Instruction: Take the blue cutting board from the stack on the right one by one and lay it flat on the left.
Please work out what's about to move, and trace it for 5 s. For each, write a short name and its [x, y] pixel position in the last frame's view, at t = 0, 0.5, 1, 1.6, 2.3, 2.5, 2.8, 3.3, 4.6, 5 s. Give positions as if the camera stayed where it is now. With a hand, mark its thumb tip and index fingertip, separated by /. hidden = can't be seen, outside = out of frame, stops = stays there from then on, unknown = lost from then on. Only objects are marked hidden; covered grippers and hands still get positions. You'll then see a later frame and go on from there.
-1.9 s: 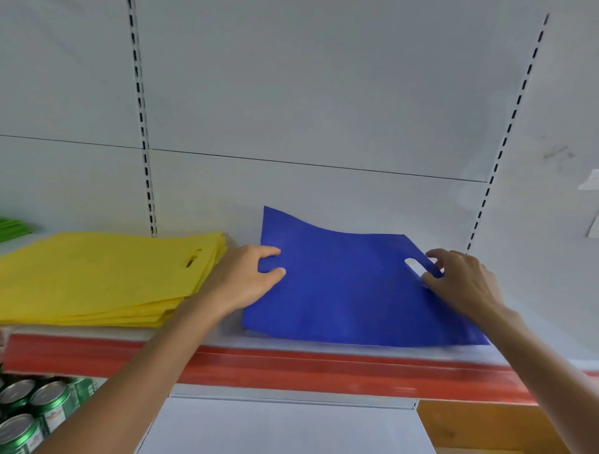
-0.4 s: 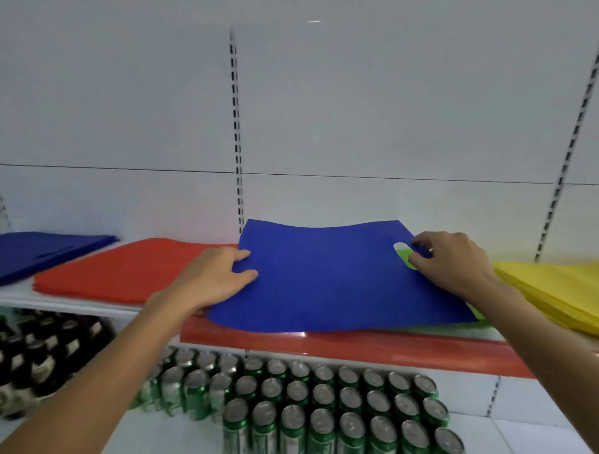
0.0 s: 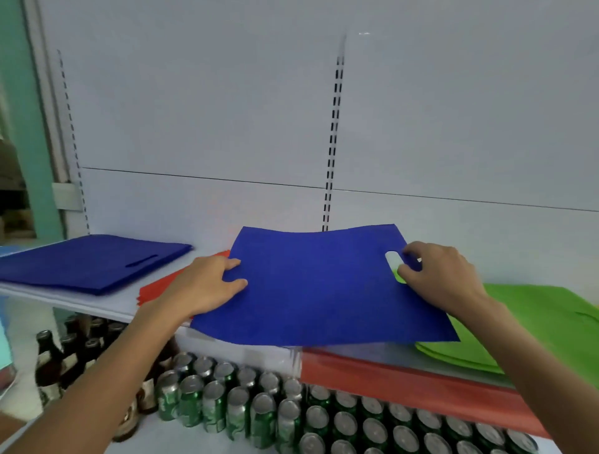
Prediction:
blue flat bag with handle slot: [320, 286] [226, 269] [157, 271] [142, 278] [130, 253] stops
left hand: [246, 275]/[240, 252] [123, 252]/[129, 235] [50, 243]/[58, 232] [35, 250]/[40, 238] [194, 255]/[200, 238] [264, 269]/[264, 246] [350, 269]/[345, 248] [579, 320]/[550, 296] outside outside
right hand: [400, 257]/[402, 247] [242, 234]/[256, 237] [148, 233]/[164, 237] [130, 246]/[147, 252] [324, 258]/[340, 246] [418, 282]/[430, 265] [524, 290]/[530, 272] outside outside outside

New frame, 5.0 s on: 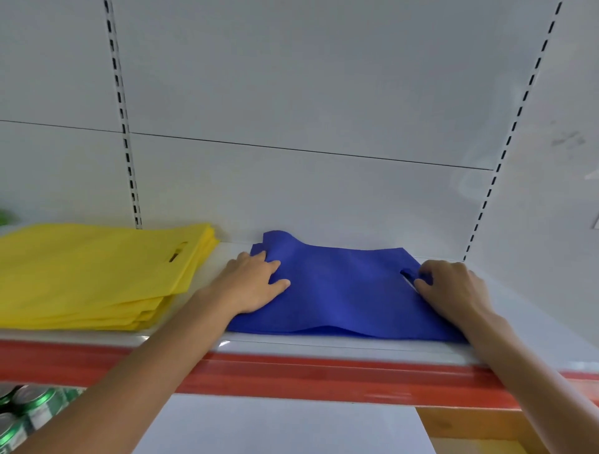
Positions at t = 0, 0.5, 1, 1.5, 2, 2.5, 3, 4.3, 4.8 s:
blue flat bag with handle slot: [342, 290] [341, 291] [311, 257] [74, 267] outside outside outside outside outside
left hand: [288, 275]/[278, 257] [274, 280]/[271, 255] [196, 205]/[194, 182] outside outside outside outside outside outside
right hand: [421, 274]/[423, 274] [412, 266]/[416, 253] [377, 214]/[377, 204] [82, 208]/[111, 201] outside outside outside outside outside

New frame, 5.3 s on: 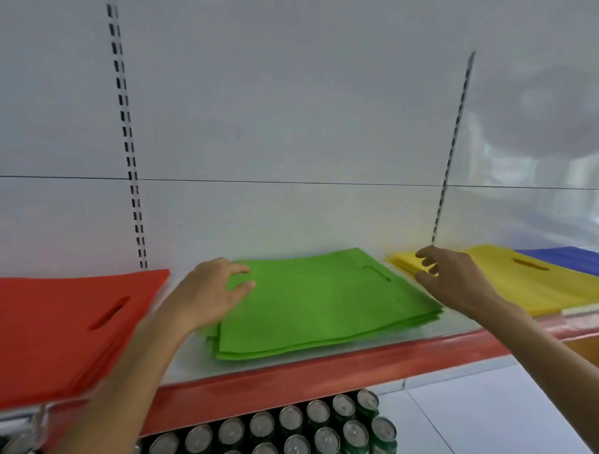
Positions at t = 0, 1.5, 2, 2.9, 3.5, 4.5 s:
blue flat bag with handle slot: [566, 258] [566, 258] [567, 280] [559, 258] [446, 274] [221, 267]
left hand: [257, 276]/[251, 261] outside/[572, 256] outside/[572, 262] outside/[581, 227] [486, 261]/[460, 240] [74, 274]/[74, 249]
right hand: [415, 271]/[413, 253] outside outside outside [568, 238]/[569, 244] [262, 229]/[268, 221]

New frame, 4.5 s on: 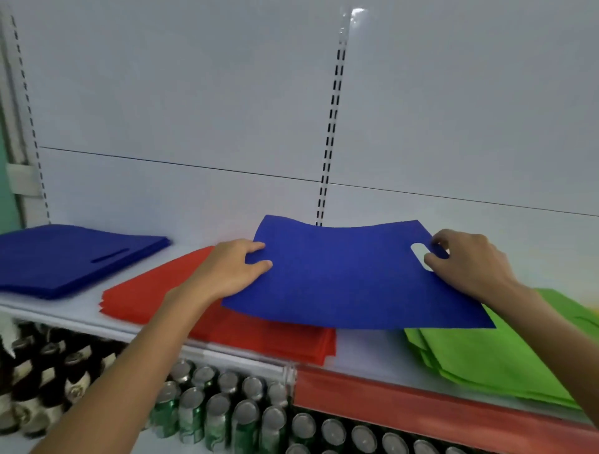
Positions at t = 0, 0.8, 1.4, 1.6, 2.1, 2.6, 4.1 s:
blue flat bag with handle slot: [346, 276] [190, 267] [159, 286] [163, 289] [113, 261] stops
left hand: [269, 260]/[265, 239] [23, 235]/[36, 224] outside outside [96, 247]/[111, 237] [330, 293]/[323, 273] outside
right hand: [428, 248]/[431, 240] [153, 224]/[171, 223] [97, 247]/[117, 251] [96, 246]/[120, 249] [228, 248]/[247, 240] [525, 320]/[535, 298] outside

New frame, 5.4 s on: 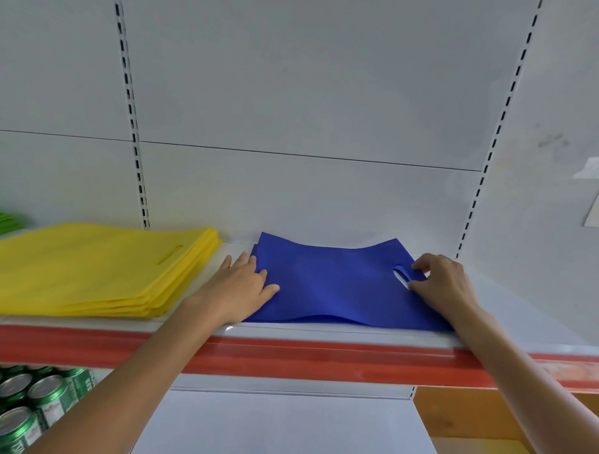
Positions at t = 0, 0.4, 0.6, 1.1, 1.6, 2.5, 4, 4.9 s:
blue flat bag with handle slot: [332, 286] [342, 288] [351, 276] [213, 252] [91, 242] outside outside outside
left hand: [273, 279]/[263, 267] [278, 281]/[261, 272] [274, 249]/[261, 240] [38, 219]/[57, 198] outside outside outside outside
right hand: [417, 283]/[413, 267] [415, 278]/[416, 263] [424, 252]/[421, 241] [243, 218]/[252, 212] [66, 195]/[94, 191] outside outside outside

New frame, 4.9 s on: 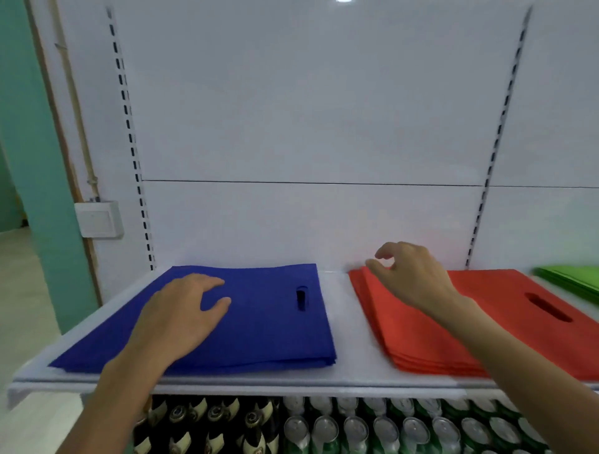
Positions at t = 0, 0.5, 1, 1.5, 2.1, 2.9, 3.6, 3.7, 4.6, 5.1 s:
left hand: [230, 289]/[225, 267] [586, 323]/[548, 305] outside outside outside outside outside outside outside outside
right hand: [368, 254]/[374, 249] outside outside outside outside outside outside outside outside outside

